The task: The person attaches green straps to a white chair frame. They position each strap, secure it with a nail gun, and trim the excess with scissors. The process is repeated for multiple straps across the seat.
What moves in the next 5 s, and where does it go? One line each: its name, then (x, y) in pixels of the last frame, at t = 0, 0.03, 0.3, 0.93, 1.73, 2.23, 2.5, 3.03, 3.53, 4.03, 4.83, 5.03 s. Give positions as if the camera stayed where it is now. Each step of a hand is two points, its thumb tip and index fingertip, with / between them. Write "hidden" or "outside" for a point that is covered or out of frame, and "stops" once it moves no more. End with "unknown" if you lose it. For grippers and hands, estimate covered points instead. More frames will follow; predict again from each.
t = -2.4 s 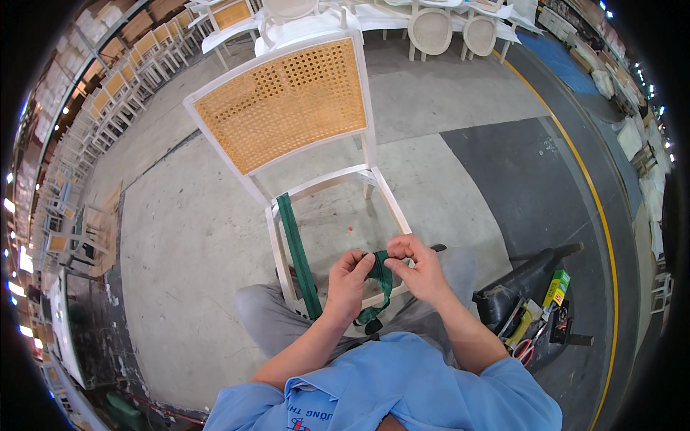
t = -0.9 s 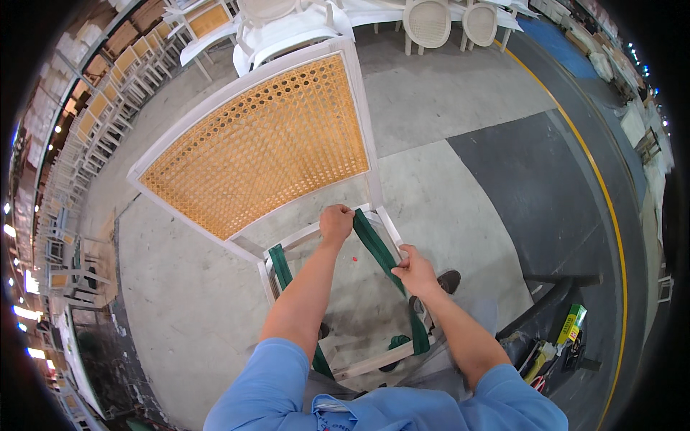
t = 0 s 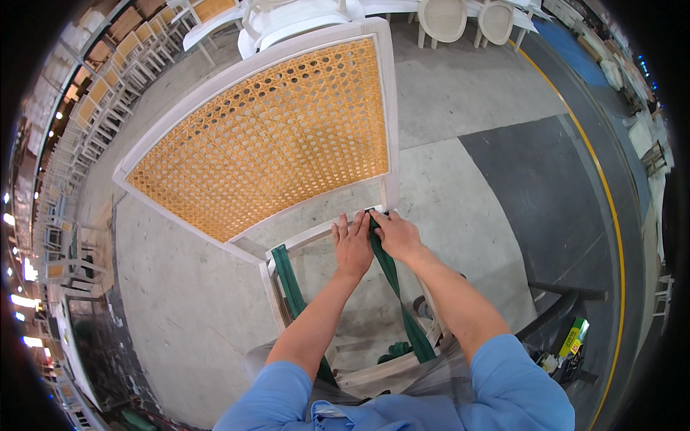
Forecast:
green webbing strap: (390, 275) (390, 275) (389, 272) (388, 294) (399, 278) (401, 278) (402, 276) (403, 273) (406, 272) (405, 273) (380, 261) (375, 276)
yellow pneumatic nail gun: (548, 366) (548, 366) (548, 366) (538, 370) (456, 256) (389, 223) (389, 224) (385, 222) (381, 223) (385, 223) (576, 343) (570, 369)
left hand: (367, 230)/(366, 214) (367, 231)/(366, 214) (365, 232)/(365, 211) (351, 232)/(360, 209) (367, 233)/(370, 206) (374, 231)/(374, 206) (375, 231)/(375, 207) (379, 235)/(374, 230) (385, 236)/(385, 236) (387, 232)/(386, 236) (393, 291)/(404, 294) (392, 325)/(400, 330)
right hand: (378, 231)/(375, 213) (378, 231)/(374, 213) (392, 227)/(390, 210) (530, 375)/(537, 375) (451, 245)/(453, 244) (373, 203)/(382, 208) (373, 205)/(382, 211) (371, 207)/(378, 213) (367, 210)/(374, 216) (371, 210)/(378, 216) (578, 317)/(575, 316) (579, 351)/(572, 350)

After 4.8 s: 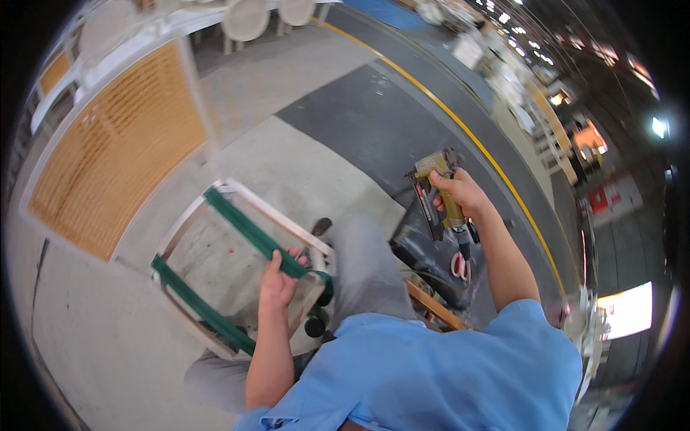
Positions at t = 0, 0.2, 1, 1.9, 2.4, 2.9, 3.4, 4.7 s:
green webbing strap: (253, 234) (257, 247) (249, 256) (252, 234) (245, 232) (246, 230) (243, 237) (235, 250)
yellow pneumatic nail gun: (442, 192) (465, 222) (446, 245) stops
left hand: (276, 250)/(287, 250) (294, 278)/(303, 280) (286, 294)/(294, 290) (301, 266)/(279, 271) (307, 266)/(285, 280) (308, 267)/(287, 279) (308, 271)/(286, 286) (285, 265)/(292, 272)
right hand: (428, 175)/(429, 180) (461, 205)/(457, 211) (446, 207)/(447, 201) (305, 280)/(315, 279) (309, 278)/(308, 275) (308, 254)/(294, 260) (296, 262)/(289, 258) (283, 269)/(278, 269)

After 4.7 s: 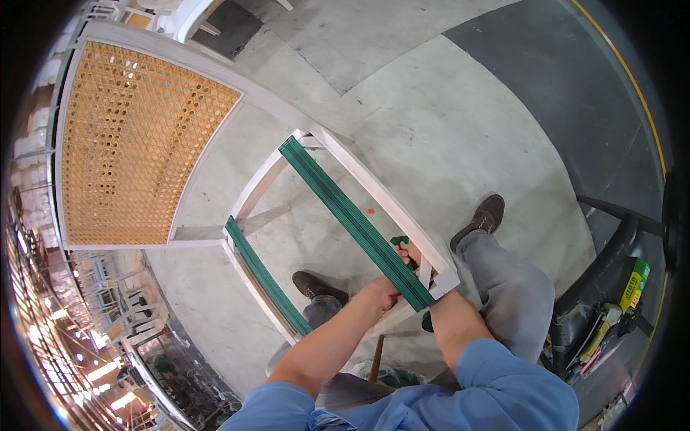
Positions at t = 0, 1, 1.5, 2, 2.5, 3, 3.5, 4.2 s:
green webbing strap: (354, 219) (363, 213) (373, 195) (377, 192) (378, 191) (378, 183) (366, 209) (357, 226)
yellow pneumatic nail gun: (599, 330) (604, 335) (611, 348) (454, 342) (449, 333) (437, 338) (491, 361) (465, 348)
left hand: (413, 260)/(419, 272) (420, 238)/(428, 236) (426, 238)/(429, 239) (433, 239)/(437, 239) (435, 240)/(437, 241) (435, 235)/(439, 238) (406, 281)/(407, 277) (420, 301)/(432, 293)
right hand: (415, 243)/(410, 240) (599, 325)/(605, 329) (603, 330)/(616, 310) (439, 319)/(456, 312) (433, 315)/(451, 307) (423, 322)/(440, 313) (482, 325)/(487, 317) (451, 323)/(464, 318)

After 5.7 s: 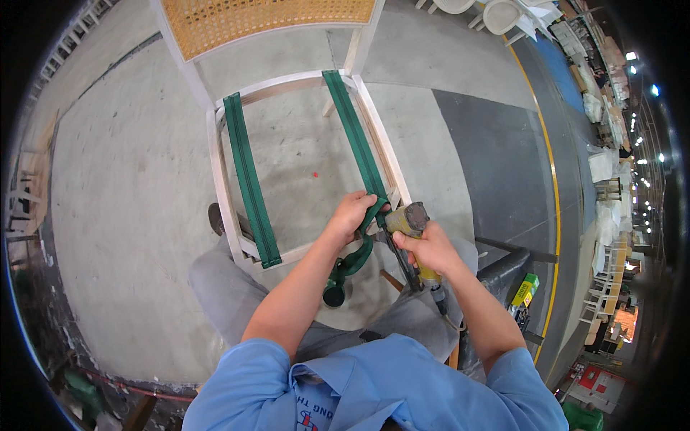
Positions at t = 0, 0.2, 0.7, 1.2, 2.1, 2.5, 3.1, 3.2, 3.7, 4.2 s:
green webbing strap: (357, 140) (357, 141) (363, 160) (361, 157) (370, 152) (372, 147) (370, 151) (369, 152) (368, 150) (363, 159)
yellow pneumatic nail gun: (412, 241) (476, 240) (507, 317) stops
red and white scissors: hidden hidden (495, 348) (495, 339) (465, 236) (436, 223) (477, 242) (486, 253) (422, 239) (511, 336)
left hand: (375, 196)/(382, 203) (375, 201)/(380, 204) (372, 240)/(370, 223) (370, 236)/(362, 221) (374, 199)/(377, 208) (374, 202)/(376, 209) (354, 206)/(360, 212) (359, 206)/(365, 211) (358, 199)/(363, 203) (331, 229)/(323, 233)
right hand: (395, 236)/(401, 238) (468, 232)/(464, 230) (515, 299)/(505, 300) (483, 336)/(494, 335) (437, 241)/(440, 220) (416, 228)/(410, 212) (443, 247)/(447, 229) (452, 255)/(457, 236) (400, 239)/(400, 219) (490, 322)/(502, 322)

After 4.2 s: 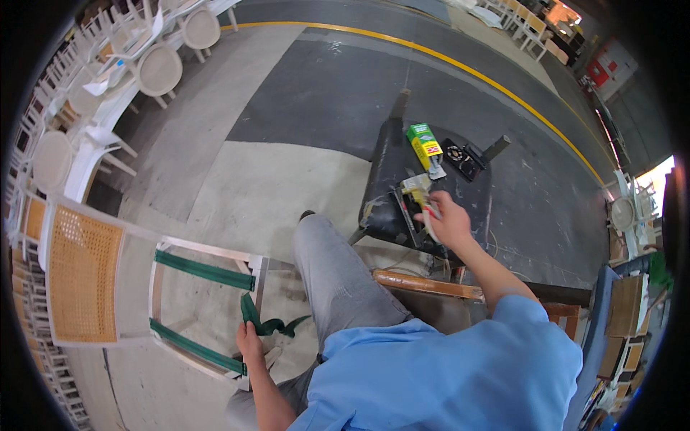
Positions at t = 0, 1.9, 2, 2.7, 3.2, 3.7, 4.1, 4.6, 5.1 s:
green webbing strap: (257, 320) (239, 306) (237, 296) (216, 330) (184, 348) (229, 355) (227, 359) (226, 357) (219, 345)
left hand: (249, 318)/(253, 322) (258, 313)/(238, 300) (268, 322)/(248, 312) (185, 328)/(192, 311) (158, 342)/(161, 329) (222, 363)/(224, 353) (208, 357)/(214, 358) (213, 354)/(207, 353) (203, 337)/(198, 338)
right hand: (416, 216)/(431, 199) (229, 304)/(206, 291) (219, 285)/(197, 273) (236, 343)/(216, 326) (259, 339)/(249, 319) (225, 352)/(229, 353) (215, 346)/(208, 341) (213, 344)/(206, 341) (197, 329)/(193, 327)

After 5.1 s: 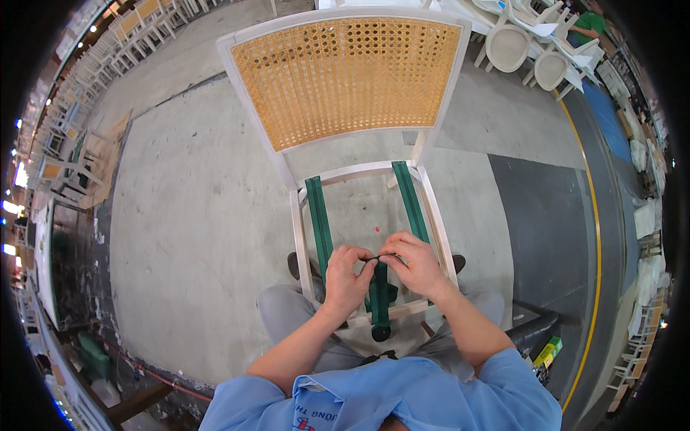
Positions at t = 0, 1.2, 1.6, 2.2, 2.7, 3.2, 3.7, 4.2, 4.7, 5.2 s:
green webbing strap: (378, 289) (376, 244) (375, 245) (375, 245) (377, 244) (378, 241) (379, 240) (377, 240) (384, 241) (385, 240)
yellow pneumatic nail gun: hidden hidden hidden (521, 372) (542, 361) (415, 196) (370, 176) (368, 176) (362, 177) (363, 178)
left hand: (372, 262)/(367, 256) (358, 195)/(354, 172) (353, 194)/(354, 173) (354, 191)/(354, 168) (357, 192)/(355, 169) (358, 191)/(358, 169) (358, 193)/(361, 169) (360, 190)/(354, 174) (367, 195)/(363, 197) (367, 195)/(364, 197)
right hand: (385, 258)/(385, 251) (356, 166)/(360, 165) (503, 236)/(501, 233) (511, 373)/(516, 371) (530, 358)/(541, 346) (413, 183)/(413, 186) (364, 162)/(369, 171) (362, 164)/(367, 172) (357, 166)/(363, 175) (357, 168)/(362, 177)

